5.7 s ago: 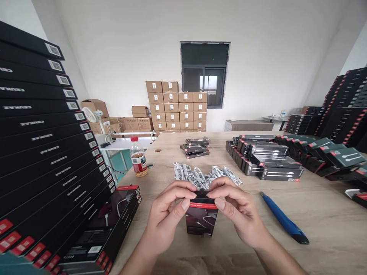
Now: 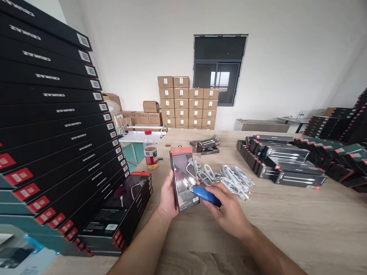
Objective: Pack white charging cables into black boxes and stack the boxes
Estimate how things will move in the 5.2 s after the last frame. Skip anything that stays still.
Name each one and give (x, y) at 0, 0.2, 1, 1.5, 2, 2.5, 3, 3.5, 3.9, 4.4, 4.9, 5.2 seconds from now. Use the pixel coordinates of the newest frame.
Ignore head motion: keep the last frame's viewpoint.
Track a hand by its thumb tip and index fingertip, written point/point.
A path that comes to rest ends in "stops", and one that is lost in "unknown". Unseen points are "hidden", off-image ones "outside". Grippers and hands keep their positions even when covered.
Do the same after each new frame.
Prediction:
black cable box with red stripe: (185, 180) (186, 179) (193, 186) (195, 193) (190, 185) (184, 177) (187, 174) (196, 179) (183, 172) (185, 173) (200, 196) (209, 216)
blue utility knife: (206, 196) (206, 196) (208, 192) (208, 194) (203, 194) (210, 189) (205, 192) (238, 184) (216, 195) (212, 194) (213, 189) (214, 189)
left hand: (174, 168)/(192, 170) (174, 168)/(195, 171) (183, 170)/(199, 177) (186, 174)/(203, 191) unknown
right hand: (207, 199)/(204, 189) (207, 200)/(203, 190) (209, 196)/(206, 187) (209, 196)/(208, 187) (209, 197)/(207, 188) (210, 192)/(209, 186) (205, 196)/(205, 192) (228, 174)/(231, 178) (210, 191)/(211, 192) (207, 195)/(207, 193) (212, 193)/(210, 190) (212, 192)/(212, 187)

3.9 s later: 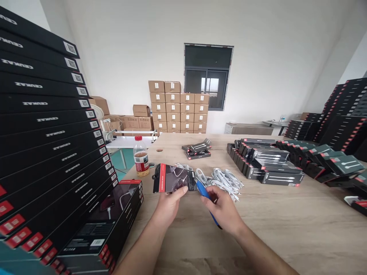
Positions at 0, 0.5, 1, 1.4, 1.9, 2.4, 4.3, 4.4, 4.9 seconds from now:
black cable box with red stripe: (175, 179) (177, 180) (192, 202) (202, 222) (189, 232) (194, 241) hidden (190, 194) (215, 222)
blue utility knife: (208, 200) (203, 200) (205, 194) (204, 195) (203, 198) (223, 180) (207, 191) (201, 195) (240, 176)
clear plastic wrap: hidden hidden hidden hidden hidden hidden hidden (210, 230) (201, 236)
left hand: (188, 186)/(180, 171) (188, 185)/(186, 172) (197, 209)/(201, 198) (197, 223)/(202, 219) (183, 226)/(188, 222) (194, 224)/(198, 220) unknown
right hand: (202, 196)/(203, 197) (199, 201)/(200, 198) (204, 198)/(202, 195) (205, 197)/(204, 192) (209, 201)/(206, 193) (224, 183)/(224, 176) (203, 197)/(202, 192) (199, 203)/(198, 198) (232, 171)/(233, 175)

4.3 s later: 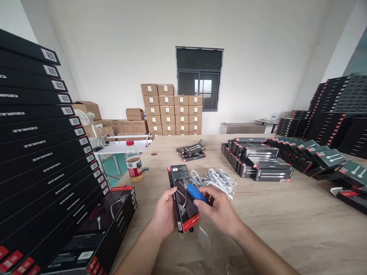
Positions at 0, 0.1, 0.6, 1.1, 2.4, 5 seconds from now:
black cable box with red stripe: hidden (184, 198) (208, 225) (189, 210) (194, 183) (203, 212)
blue utility knife: (197, 194) (192, 199) (230, 177) (262, 210) (281, 215) (281, 215)
clear plastic wrap: hidden (204, 233) (195, 240) (185, 249) (192, 214) hidden
right hand: (196, 200)/(195, 195) (193, 206)/(191, 201) (223, 172)/(225, 176) (252, 202)/(255, 203) (207, 185)/(209, 191) outside

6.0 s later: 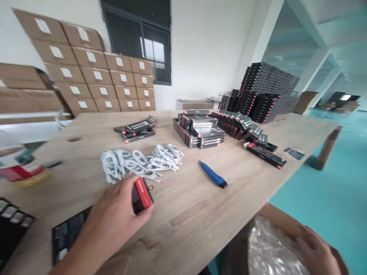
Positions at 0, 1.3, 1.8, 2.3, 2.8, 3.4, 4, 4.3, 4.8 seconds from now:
black cable box with red stripe: (103, 218) (85, 203) (97, 200) (84, 213) (81, 207) (73, 205) (61, 213) (76, 213) (100, 209)
coiled white charging cable: hidden hidden hidden hidden hidden (125, 174) (113, 173) (132, 181) (156, 191)
left hand: (146, 198)/(139, 177) (129, 200)/(143, 179) (132, 199)/(137, 177) (124, 195)/(124, 175) (122, 193)/(125, 173) (113, 189)/(114, 164) (107, 189)/(103, 164) (116, 192)/(120, 168) (143, 189)/(145, 171)

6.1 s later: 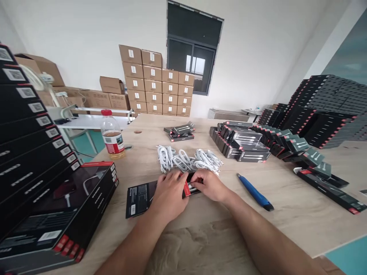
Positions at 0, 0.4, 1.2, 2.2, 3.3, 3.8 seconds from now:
black cable box with red stripe: (158, 193) (160, 195) (160, 194) (171, 181) (193, 180) (196, 185)
left hand: (185, 192)/(190, 176) (186, 192)/(190, 174) (185, 192)/(191, 177) (191, 181)/(191, 156) (181, 175)/(182, 160) (186, 178)/(196, 173)
right hand: (195, 184)/(193, 186) (198, 175)/(195, 178) (205, 179)/(203, 181) (201, 168)/(199, 158) (209, 175)/(212, 169) (210, 176)/(205, 173)

